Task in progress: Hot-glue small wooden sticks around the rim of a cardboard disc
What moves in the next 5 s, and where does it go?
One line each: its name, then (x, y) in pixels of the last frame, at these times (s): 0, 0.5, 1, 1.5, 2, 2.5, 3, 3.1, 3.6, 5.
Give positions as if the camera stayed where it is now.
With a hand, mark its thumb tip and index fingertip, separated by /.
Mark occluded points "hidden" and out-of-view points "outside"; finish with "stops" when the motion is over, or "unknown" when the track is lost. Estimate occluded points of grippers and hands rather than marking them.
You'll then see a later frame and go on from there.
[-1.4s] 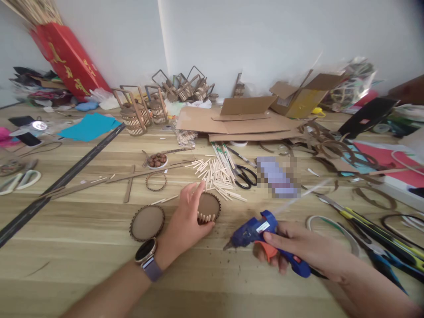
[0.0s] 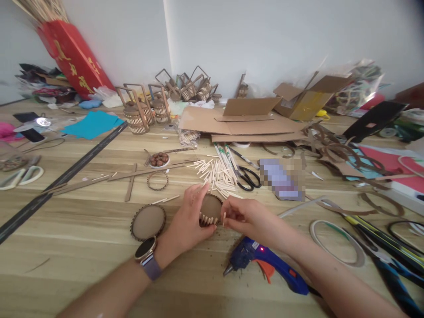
blue hot glue gun: (255, 252) (255, 252) (255, 252) (255, 252) (255, 252) (255, 252) (255, 252) (255, 252) (258, 246) (255, 229)
small wooden stick: (224, 219) (220, 222) (216, 222) (216, 221) (216, 222) (216, 221) (214, 218) stops
left hand: (209, 223)/(211, 184) (212, 222)/(211, 185) (211, 222)/(211, 183) (210, 223)/(211, 184) (211, 224)/(211, 184) (210, 223)/(211, 184) (208, 220)/(208, 183) (209, 222)/(207, 182) (209, 219)/(204, 179) (207, 219)/(204, 180)
right hand: (227, 220)/(224, 220) (224, 223)/(223, 224) (224, 219)/(222, 226) (223, 219)/(222, 226) (224, 218)/(223, 225) (223, 219)/(222, 224) (235, 216)/(235, 218) (249, 228)/(258, 236) (279, 265)/(276, 261) (246, 235)/(242, 228)

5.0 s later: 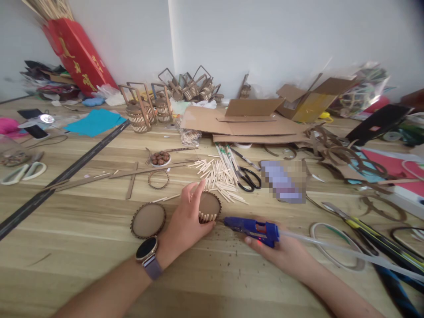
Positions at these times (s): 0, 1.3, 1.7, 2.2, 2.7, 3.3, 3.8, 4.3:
blue hot glue gun: (255, 230) (253, 230) (253, 230) (262, 220) (248, 246) (248, 250) stops
right hand: (246, 236)/(241, 228) (243, 235)/(241, 228) (243, 236)/(241, 228) (248, 225)/(244, 222) (257, 245)/(271, 258) (240, 196)/(237, 200) (242, 198)/(238, 200) (229, 212)/(219, 209)

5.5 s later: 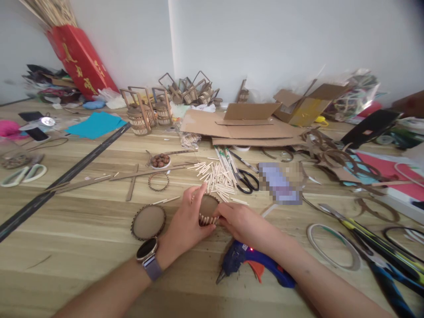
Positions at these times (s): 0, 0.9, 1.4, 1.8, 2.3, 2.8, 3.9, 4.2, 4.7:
blue hot glue gun: (246, 253) (246, 253) (247, 249) (260, 236) (278, 216) (261, 222) (252, 230) stops
right hand: (224, 220)/(219, 223) (223, 220)/(214, 217) (270, 272)/(263, 261) (278, 257)/(275, 245) (264, 232)/(271, 237) (253, 228)/(253, 236) (245, 235)/(238, 233) stops

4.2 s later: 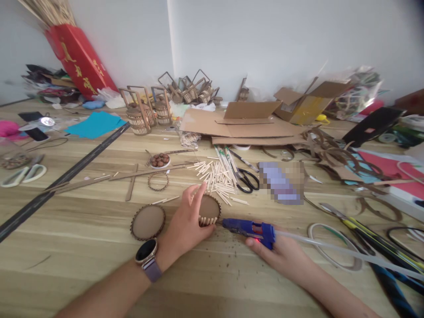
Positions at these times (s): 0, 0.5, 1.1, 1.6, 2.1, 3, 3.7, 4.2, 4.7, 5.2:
blue hot glue gun: (252, 230) (252, 230) (252, 231) (260, 222) (258, 251) (258, 254) (266, 227) (257, 233) stops
right hand: (245, 236)/(237, 233) (245, 236)/(239, 234) (245, 236)/(240, 235) (250, 226)/(246, 233) (257, 253)/(268, 270) (272, 269)/(269, 267) (257, 244)/(259, 243) (247, 242)/(238, 233) stops

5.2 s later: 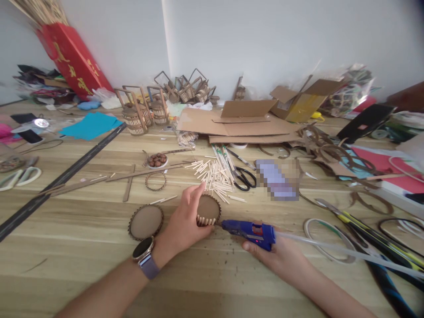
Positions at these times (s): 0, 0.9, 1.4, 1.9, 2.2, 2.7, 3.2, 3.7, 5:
blue hot glue gun: (252, 231) (253, 232) (258, 223) (255, 249) (253, 251) stops
right hand: (242, 240)/(237, 231) (242, 240)/(237, 233) (244, 232)/(237, 226) (259, 228)/(270, 240) (242, 197)/(238, 202) (240, 198)/(231, 195) (224, 219)/(220, 222) (221, 223)/(217, 226) (217, 218)/(220, 227)

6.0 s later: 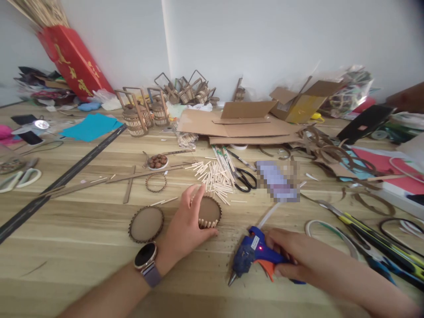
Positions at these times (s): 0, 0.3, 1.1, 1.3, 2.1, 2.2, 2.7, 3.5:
blue hot glue gun: (256, 249) (259, 226) (259, 225) (255, 228) (251, 232) stops
right hand: (281, 267)/(269, 258) (271, 242)/(270, 240) (248, 236)/(243, 234) (246, 237)/(236, 229) (242, 240)/(234, 233) stops

